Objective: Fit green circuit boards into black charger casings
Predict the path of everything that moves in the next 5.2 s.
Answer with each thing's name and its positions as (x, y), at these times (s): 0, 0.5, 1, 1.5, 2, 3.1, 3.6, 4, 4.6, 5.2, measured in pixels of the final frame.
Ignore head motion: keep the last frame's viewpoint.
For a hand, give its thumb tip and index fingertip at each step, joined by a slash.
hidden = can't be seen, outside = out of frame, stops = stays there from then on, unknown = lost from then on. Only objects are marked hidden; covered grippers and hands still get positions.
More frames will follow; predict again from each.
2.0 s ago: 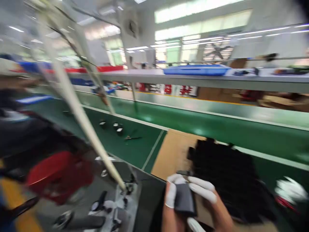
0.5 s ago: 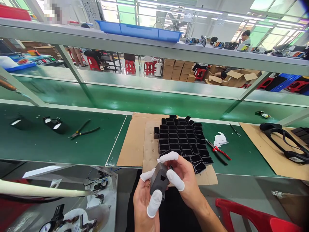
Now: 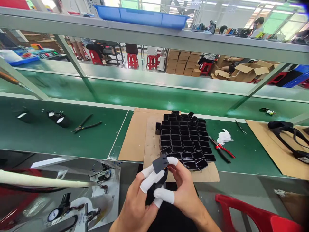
black charger casing: (157, 180) (161, 177) (160, 175) (174, 178) (174, 181) (174, 178) (174, 179) (174, 180) (175, 182) (176, 179)
green circuit board with black plug cap: (161, 165) (172, 172) (213, 179) (219, 193) (200, 185) (193, 182) (191, 180) (207, 188) (198, 190) (193, 186)
left hand: (153, 189)/(157, 173) (162, 183)/(164, 175) (158, 180)/(155, 179) (173, 177)/(169, 181) (172, 185)/(167, 185) (175, 184)/(172, 183) (177, 187)/(172, 184) unknown
right hand: (155, 192)/(163, 159) (162, 186)/(171, 159) (204, 195)/(210, 162) (211, 201)/(217, 169) (193, 199)/(205, 169) (186, 193)/(200, 169) (185, 189)/(197, 168) (198, 193)/(214, 170) (191, 202)/(203, 174) (188, 192)/(200, 169)

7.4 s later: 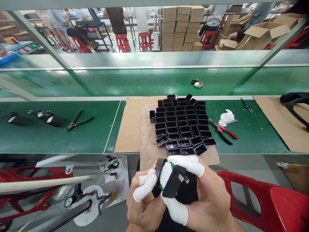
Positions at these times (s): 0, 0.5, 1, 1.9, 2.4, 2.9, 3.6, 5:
black charger casing: (160, 175) (159, 175) (163, 167) (149, 163) (154, 164) (137, 141) hidden hidden
green circuit board with black plug cap: (169, 178) (168, 175) (168, 164) (149, 146) (153, 149) (127, 138) hidden hidden
circuit board with yellow transformer: (197, 84) (197, 84) (197, 84) (197, 84) (197, 84) (197, 84) (146, 82) (146, 104)
left hand: (170, 182)/(154, 179) (164, 181)/(155, 178) (161, 173)/(156, 173) (141, 165)/(142, 151) (145, 167)/(145, 153) (138, 143)/(123, 141) unknown
right hand: (170, 183)/(173, 165) (169, 181)/(167, 165) (166, 176)/(169, 160) (155, 164)/(151, 146) (158, 151)/(151, 146) (155, 131)/(156, 121) (146, 84)/(149, 81) unknown

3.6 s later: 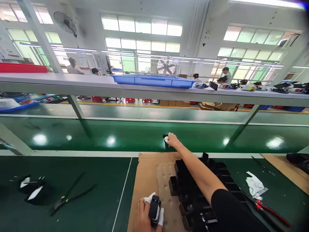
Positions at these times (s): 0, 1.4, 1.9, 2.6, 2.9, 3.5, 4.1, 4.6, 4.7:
circuit board with yellow transformer: (166, 139) (174, 168) stops

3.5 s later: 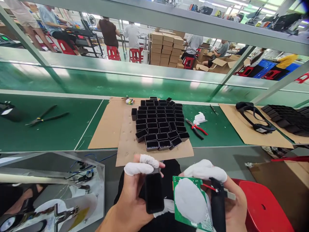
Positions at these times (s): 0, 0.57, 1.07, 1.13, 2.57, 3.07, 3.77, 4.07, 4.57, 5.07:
black charger casing: (154, 192) (151, 189) (154, 187) (153, 187) (151, 185) (150, 185) (148, 183) (149, 181) (153, 184) (156, 185)
green circuit board with black plug cap: (195, 202) (171, 200) (171, 193) (171, 192) (166, 189) (164, 188) (162, 184) (160, 177) (158, 173) (179, 186)
left hand: (173, 200)/(153, 172) (167, 198)/(155, 167) (169, 194)/(160, 165) (169, 196)/(160, 165) (161, 190)/(160, 164) (163, 190)/(160, 165) (173, 197)/(161, 165) (174, 202)/(159, 165) (175, 196)/(159, 168) (177, 201)/(161, 168)
right hand: (192, 203)/(196, 178) (165, 226)/(174, 180) (165, 211)/(175, 173) (165, 211)/(174, 173) (164, 204)/(168, 173) (163, 200)/(165, 171) (161, 196)/(162, 170) (158, 192)/(159, 166) (156, 182)/(158, 164) (178, 199)/(180, 168)

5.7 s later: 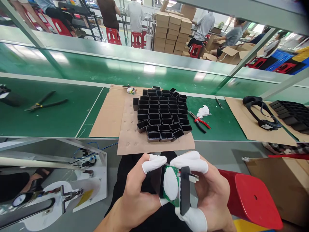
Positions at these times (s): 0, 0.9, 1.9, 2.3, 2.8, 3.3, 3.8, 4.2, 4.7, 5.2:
black charger casing: (155, 180) (154, 181) (154, 180) (158, 176) (157, 179) (156, 179) (155, 180) (152, 180) (142, 178) (145, 166)
green circuit board with black plug cap: (174, 185) (169, 185) (168, 183) (185, 189) (178, 181) (172, 181) (169, 182) (163, 176) (144, 154) (147, 148)
left hand: (172, 187)/(165, 162) (173, 191)/(164, 164) (174, 191)/(163, 163) (174, 188)/(166, 164) (180, 196)/(165, 163) (176, 193)/(164, 163) (174, 192)/(163, 164) (177, 200)/(160, 160) (129, 159)/(147, 152) (124, 155)/(138, 145)
right hand: (172, 203)/(178, 170) (168, 203)/(173, 171) (168, 198)/(171, 169) (183, 198)/(192, 172) (180, 195)/(183, 165) (173, 196)/(176, 167) (170, 196)/(170, 168) (161, 192)/(166, 164) (147, 192)/(152, 156) (146, 189)/(155, 151)

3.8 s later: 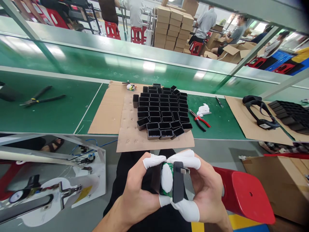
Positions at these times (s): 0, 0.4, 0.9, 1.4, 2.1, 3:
black charger casing: (155, 177) (153, 177) (143, 176) (146, 163) (148, 159) (150, 164)
green circuit board with black plug cap: (170, 179) (164, 173) (144, 152) (148, 145) (152, 143) (152, 146)
left hand: (174, 189)/(164, 162) (178, 197)/(161, 158) (129, 156)/(148, 150) (125, 152)/(139, 143) (149, 168)/(143, 156) (135, 161)/(144, 155)
right hand: (171, 194)/(172, 166) (162, 190)/(167, 161) (147, 189)/(154, 153) (147, 187)/(157, 149) (152, 147)/(154, 145) (156, 145)/(153, 149)

